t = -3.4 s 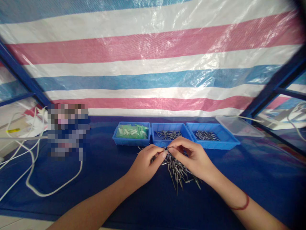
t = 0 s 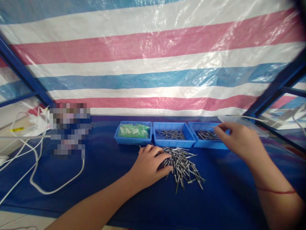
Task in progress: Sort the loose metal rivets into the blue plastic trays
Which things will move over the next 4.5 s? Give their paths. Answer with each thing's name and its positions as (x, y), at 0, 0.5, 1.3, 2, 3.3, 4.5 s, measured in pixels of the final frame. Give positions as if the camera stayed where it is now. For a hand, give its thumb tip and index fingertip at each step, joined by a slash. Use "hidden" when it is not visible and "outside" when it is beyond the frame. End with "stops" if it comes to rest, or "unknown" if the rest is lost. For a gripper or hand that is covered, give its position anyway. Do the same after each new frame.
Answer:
metal rivet: hidden hidden (166, 151) (168, 147) (213, 132) hidden
left hand: (172, 168)/(172, 158) (167, 160)/(170, 161) (161, 150)/(167, 149) (163, 151)/(167, 148) (168, 163)/(169, 159) (166, 155)/(167, 154)
right hand: (215, 129)/(217, 132) (207, 131)/(209, 134) (169, 159)/(170, 164) (174, 147)/(172, 150) (216, 131)/(218, 134) (170, 152)/(169, 156)

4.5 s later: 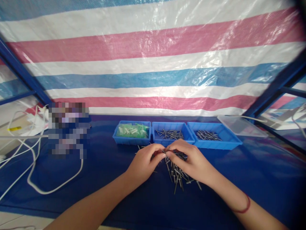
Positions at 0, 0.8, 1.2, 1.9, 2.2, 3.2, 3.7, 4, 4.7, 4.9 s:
metal rivet: (165, 151) (166, 151) (163, 149) (203, 126) hidden hidden hidden hidden hidden hidden
left hand: (164, 155)/(166, 154) (167, 158)/(167, 158) (161, 152)/(161, 153) (168, 165)/(169, 161) (176, 185)/(179, 175) (164, 162)/(164, 162) (160, 150)/(162, 143) (160, 149)/(161, 148) (161, 149)/(162, 151) (161, 150)/(162, 152)
right hand: (169, 153)/(167, 156) (168, 151)/(169, 154) (170, 150)/(169, 153) (203, 127)/(202, 131) (182, 148)/(185, 157) (175, 156)/(180, 164) (169, 153)/(165, 157) (167, 151)/(164, 158) (168, 151)/(166, 153) (169, 150)/(167, 151)

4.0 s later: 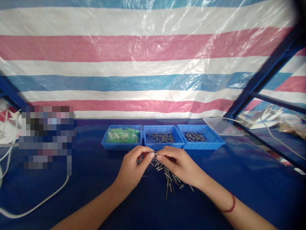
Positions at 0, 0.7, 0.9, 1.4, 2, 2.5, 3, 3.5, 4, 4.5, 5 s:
metal rivet: hidden hidden hidden hidden hidden (158, 161) (158, 156) (157, 156) (160, 154) (191, 132) hidden
left hand: (152, 155)/(153, 154) (152, 155)/(154, 156) (153, 156)/(154, 158) (172, 193)/(171, 183) (161, 181)/(160, 181) (154, 164)/(156, 154) (155, 159)/(156, 159) (154, 158)/(155, 160) (155, 159)/(156, 159) (150, 167)/(147, 160) (146, 164)/(150, 164)
right hand: (158, 157)/(156, 163) (159, 157)/(158, 159) (160, 155)/(159, 156) (194, 127)/(193, 126) (176, 141)/(172, 142) (166, 165)/(162, 171) (162, 160)/(160, 165) (160, 162)/(158, 166) (164, 156)/(165, 161) (195, 129)/(196, 130) (167, 149)/(165, 154)

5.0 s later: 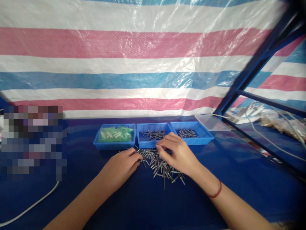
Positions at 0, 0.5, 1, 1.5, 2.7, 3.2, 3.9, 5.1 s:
left hand: (139, 162)/(143, 162) (139, 154)/(144, 151) (147, 154)/(146, 155) (146, 154)/(146, 154) (137, 165)/(138, 167) (133, 166)/(143, 158) (143, 158)/(147, 145) (142, 152)/(143, 153)
right hand: (159, 147)/(158, 151) (154, 154)/(152, 154) (148, 161)/(146, 164) (149, 157)/(148, 160) (172, 133)/(170, 136) (157, 150)/(155, 156) (146, 159)/(144, 159) (152, 153)/(148, 156)

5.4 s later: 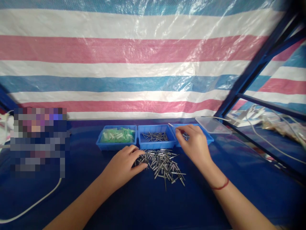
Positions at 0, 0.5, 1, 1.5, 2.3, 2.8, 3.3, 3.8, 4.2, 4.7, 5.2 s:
metal rivet: hidden hidden (148, 155) (149, 154) (147, 152) (179, 126) hidden hidden hidden hidden hidden
left hand: (146, 165)/(146, 155) (144, 163)/(146, 165) (145, 156)/(148, 158) (149, 159)/(148, 157) (144, 154)/(144, 155) (145, 163)/(145, 159) (143, 160)/(146, 158) (146, 159)/(147, 160) (144, 155)/(145, 155) (147, 158)/(150, 158) (146, 157)/(147, 156)
right hand: (177, 132)/(175, 131) (165, 141)/(162, 141) (150, 158)/(148, 162) (151, 155)/(150, 158) (152, 154)/(148, 155) (183, 130)/(183, 131) (157, 154)/(156, 160) (149, 165)/(148, 163) (153, 152)/(152, 155) (152, 153)/(154, 156) (153, 153)/(152, 157)

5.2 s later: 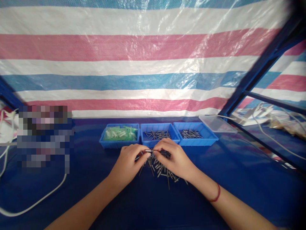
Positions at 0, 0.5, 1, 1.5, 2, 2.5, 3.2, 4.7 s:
metal rivet: hidden hidden hidden hidden (149, 161) (151, 149) (151, 149) hidden
left hand: (149, 155)/(150, 154) (155, 171)/(158, 168) (150, 161)/(152, 164) (148, 161)/(148, 162) (147, 159)/(147, 162) (148, 152)/(148, 150) (149, 152)/(149, 152) (141, 169)/(139, 151)
right hand: (156, 152)/(156, 156) (184, 130)/(184, 129) (164, 146)/(163, 150) (156, 159)/(157, 162) (152, 162)/(153, 167) (154, 152)/(151, 155) (155, 152)/(153, 155) (171, 164)/(168, 151)

